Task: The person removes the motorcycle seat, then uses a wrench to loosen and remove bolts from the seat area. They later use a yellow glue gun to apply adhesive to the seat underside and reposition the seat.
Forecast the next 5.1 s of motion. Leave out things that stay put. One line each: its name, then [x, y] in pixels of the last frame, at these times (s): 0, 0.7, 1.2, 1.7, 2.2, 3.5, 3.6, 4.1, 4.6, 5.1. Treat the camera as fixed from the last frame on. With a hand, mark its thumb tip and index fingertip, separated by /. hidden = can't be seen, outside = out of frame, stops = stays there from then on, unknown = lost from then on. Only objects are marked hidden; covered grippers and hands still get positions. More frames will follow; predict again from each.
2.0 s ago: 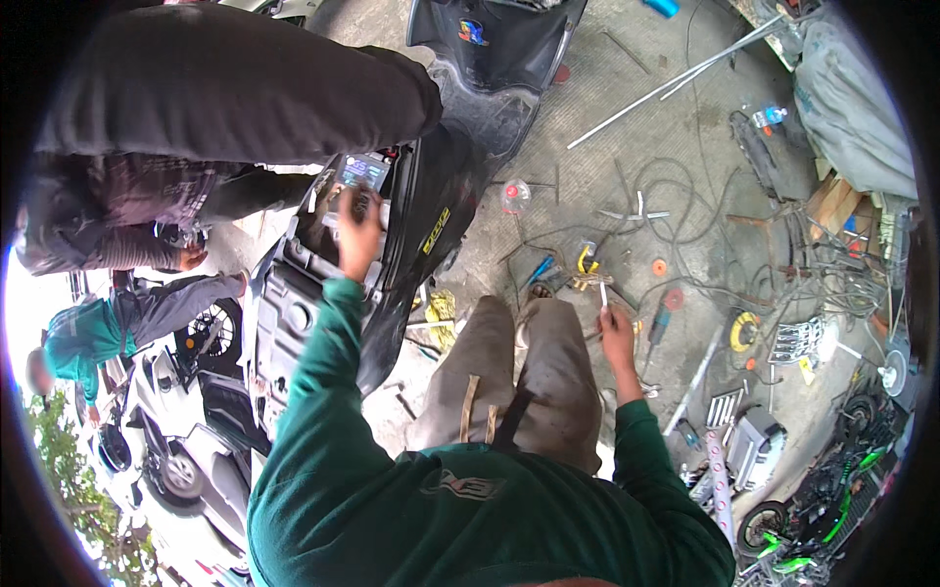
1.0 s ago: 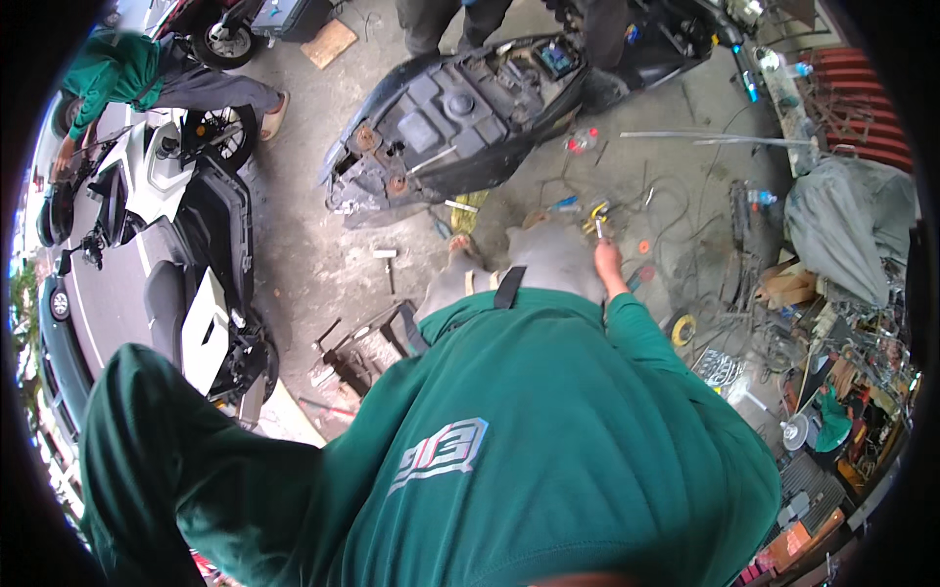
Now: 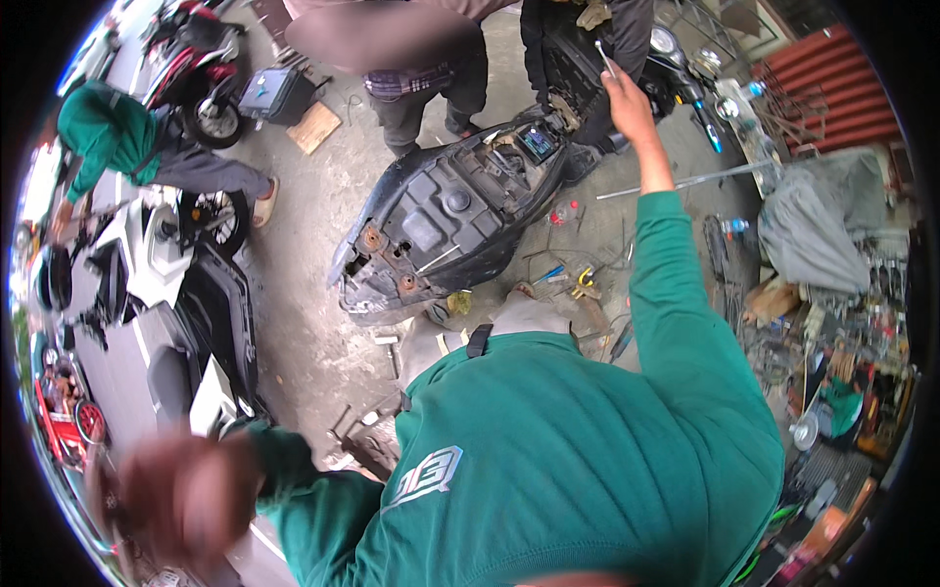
white cigarette: [604, 57] [588, 229] [572, 311] [539, 337] [548, 367] [539, 390] [540, 388] [543, 371] [544, 368] [532, 388]
right hand: [606, 72]/[607, 61] [566, 398]/[553, 405] [570, 320]/[562, 327] [533, 346]/[534, 353] [541, 373]/[537, 382] [531, 395]/[526, 401] [532, 393]/[526, 399] [535, 378]/[525, 385] [537, 376]/[529, 383] [525, 392]/[523, 397]

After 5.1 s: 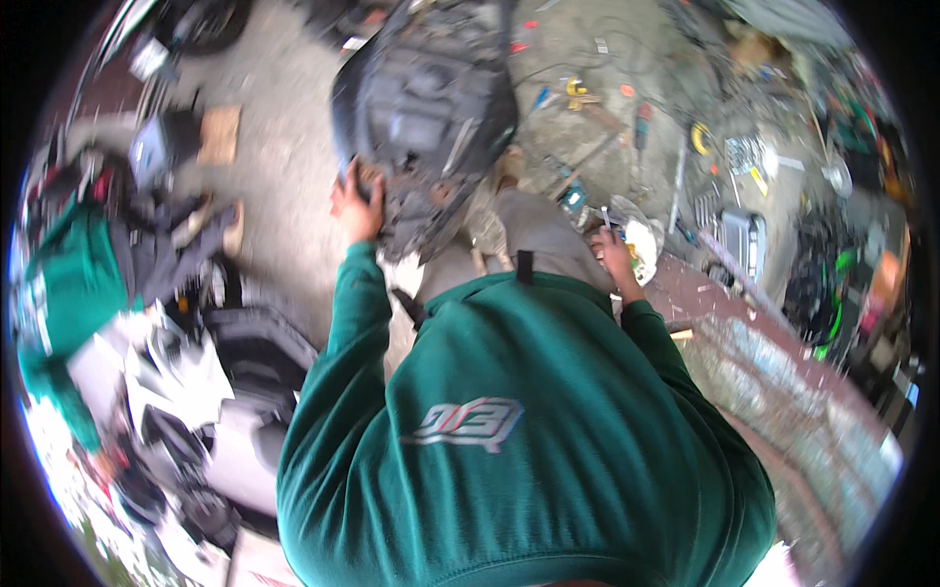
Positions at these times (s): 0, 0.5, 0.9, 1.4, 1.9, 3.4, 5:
yellow welding electrode holder: [576, 92] [576, 92] [576, 92] [576, 92] [576, 92] [576, 92] [759, 98]
left hand: [381, 181]/[355, 161] [369, 175]/[342, 167] [525, 168]/[515, 157] [572, 142]/[550, 122] [583, 111]/[567, 105] [536, 145]/[527, 138] [735, 114]/[731, 100]
right hand: [603, 226]/[600, 231] [596, 238]/[597, 243] [624, 212]/[621, 216] [640, 225]/[634, 230] [699, 191]/[696, 189] [586, 87]/[582, 83] [758, 86]/[751, 91]

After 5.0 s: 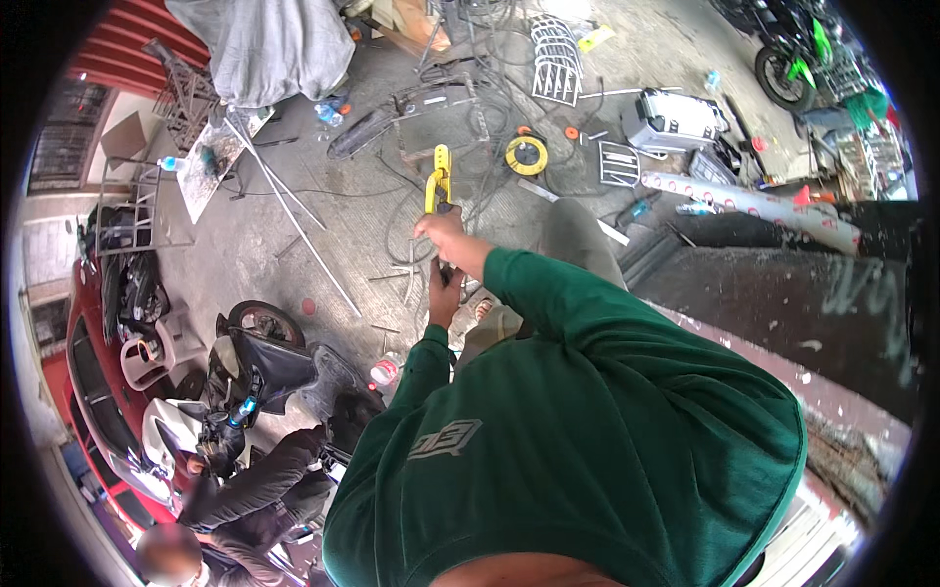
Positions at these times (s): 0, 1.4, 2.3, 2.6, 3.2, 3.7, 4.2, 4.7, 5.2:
yellow welding electrode holder: [439, 191] [541, 73] [583, 78] [577, 68] [578, 67] [574, 19] [525, 43] [418, 99] [280, 170]
welding electrode rod: hidden hidden hidden hidden [613, 36] [590, 66] [515, 169] [509, 313] [399, 451]
left hand: [462, 273]/[445, 257] [543, 111]/[530, 114] [600, 130]/[588, 138] [589, 113]/[579, 120] [588, 112]/[580, 116] [593, 74]/[580, 73] [565, 60]/[546, 68] [483, 129]/[454, 147] [421, 479]/[418, 497]
right hand: [412, 236]/[427, 222] [672, 67]/[673, 73] [593, 47]/[599, 55] [602, 32]/[607, 36] [620, 26]/[625, 30] [608, 15]/[607, 17] [547, 59]/[536, 70] [460, 94]/[434, 132] [327, 165]/[291, 204]

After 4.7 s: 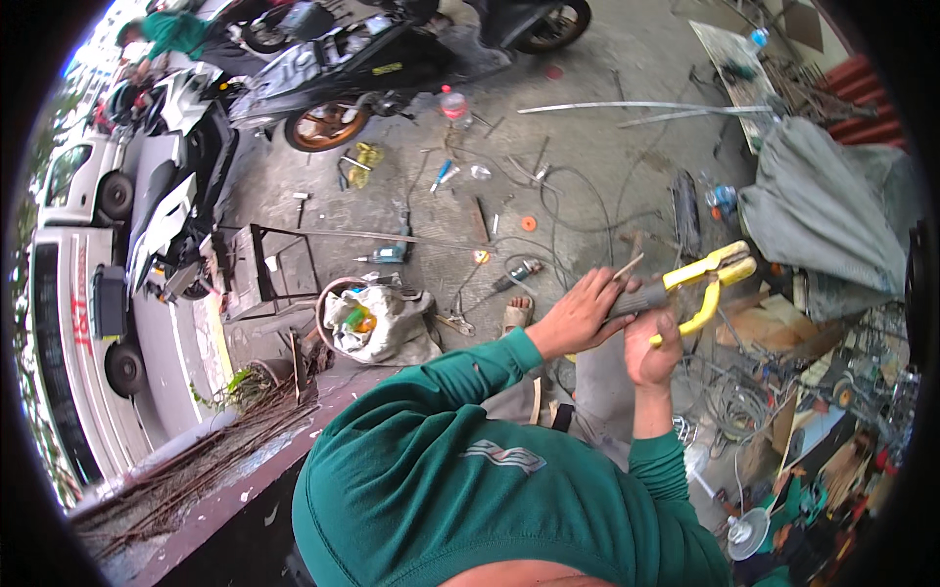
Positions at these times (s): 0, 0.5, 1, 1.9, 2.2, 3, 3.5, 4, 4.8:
yellow welding electrode holder: [690, 279] [702, 95] [596, 126] [648, 161] [671, 252] [680, 254] [650, 244] [600, 109] [434, 9]
welding electrode rod: [441, 242] [355, 72] [500, 44] [679, 181] [703, 209] [693, 238] [676, 207] [618, 17] outside
welding ground cable with metal rod tip: hidden hidden [641, 215] [641, 215] [641, 215] [657, 220] [559, 165] [291, 92] [202, 97]
left hand: [629, 320]/[628, 281] [318, 81]/[302, 73] [494, 35]/[443, 28] [538, 90]/[527, 83] [571, 197]/[566, 199] [647, 226]/[659, 221] [560, 177]/[556, 173] [314, 84]/[311, 89] [210, 89]/[216, 91]
right hand: [675, 320]/[653, 272] [681, 148]/[661, 94] [598, 145]/[582, 150] [650, 173]/[631, 173] [675, 250]/[655, 247] [682, 248]/[665, 252] [657, 251]/[640, 243] [626, 120]/[591, 117] [414, 31]/[434, 25]

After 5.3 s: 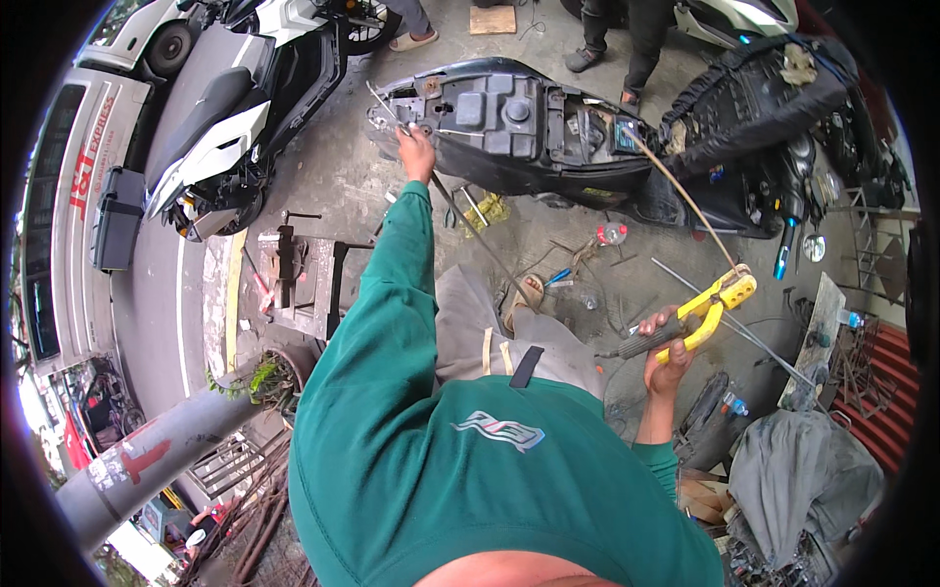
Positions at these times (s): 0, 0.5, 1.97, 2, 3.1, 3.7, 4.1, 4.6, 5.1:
yellow welding electrode holder: [702, 310] [621, 246] [564, 240] [560, 232] [642, 383] [623, 411] [568, 423] [581, 440] [568, 361]
welding electrode rod: [684, 197] [602, 144] [533, 142] [527, 139] [711, 270] [698, 391] [682, 399] [662, 409] [622, 269]
welding ground cable with metal rod tip: [401, 125] [424, 137] [422, 145] stops
clear plastic bottle with red label and cap: [611, 235] [611, 235] [611, 235] [611, 235] [611, 235] [611, 235] [611, 235] [621, 197] [475, 35]
left hand: [416, 125]/[401, 124] [444, 144]/[434, 148] [456, 169]/[462, 166] [462, 162]/[471, 159] [718, 328]/[718, 325] [622, 266]/[627, 254] [610, 235]/[618, 224] [619, 174]/[620, 157] [523, 10]/outside
right hand: [679, 344]/[674, 308] [583, 271]/[598, 259] [500, 254]/[553, 242] [495, 249]/[548, 237] [614, 392]/[616, 374] [614, 404]/[614, 396] [561, 427]/[566, 415] [563, 430]/[584, 432] [525, 347]/[573, 357]

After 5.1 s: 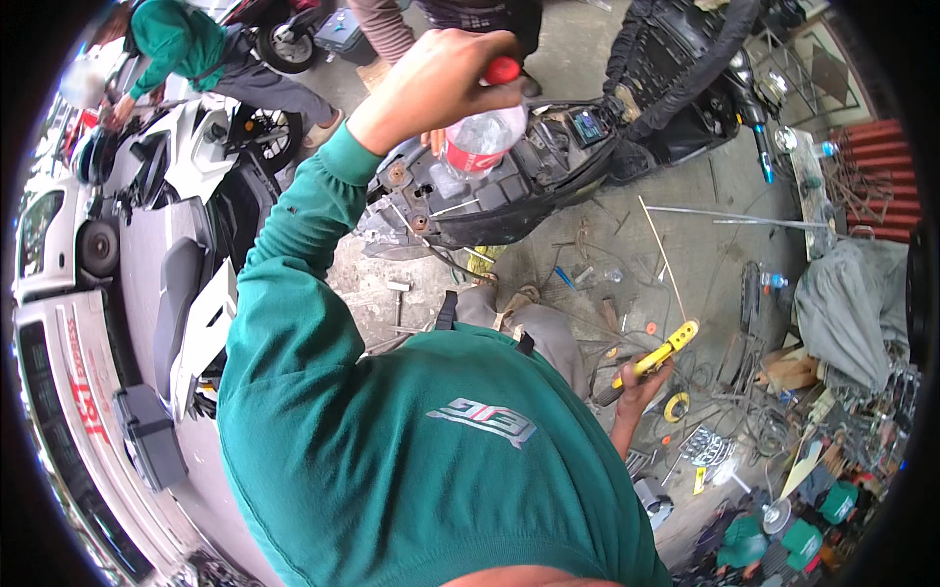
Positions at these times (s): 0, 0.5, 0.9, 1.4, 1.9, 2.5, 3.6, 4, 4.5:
yellow welding electrode holder: [661, 355] [668, 309] [623, 318] [487, 256] [472, 231] [459, 282] [383, 318] [369, 302] [376, 306]
welding electrode rod: [662, 258] [664, 216] [602, 212] [454, 154] [491, 138] [532, 187] [420, 241] [403, 226] [408, 232]
clear plastic bottle with red label and cap: [483, 132] [423, 121] [463, 38] hidden hidden hidden hidden hidden hidden
left hand: [518, 84]/[506, 60] [406, 20]/[380, 14] outside [350, 124]/[349, 120] [430, 297]/[438, 302] [363, 283]/[345, 296] [400, 186]/[413, 173] [400, 185]/[415, 173] [395, 193]/[412, 175]
right hand: [626, 366]/[659, 348] [642, 325]/[666, 306] [590, 340]/[641, 303] [466, 274]/[506, 249] [511, 247]/[463, 233] [467, 296]/[459, 274] [339, 310]/[410, 326] [328, 300]/[391, 305] [333, 302]/[400, 311]

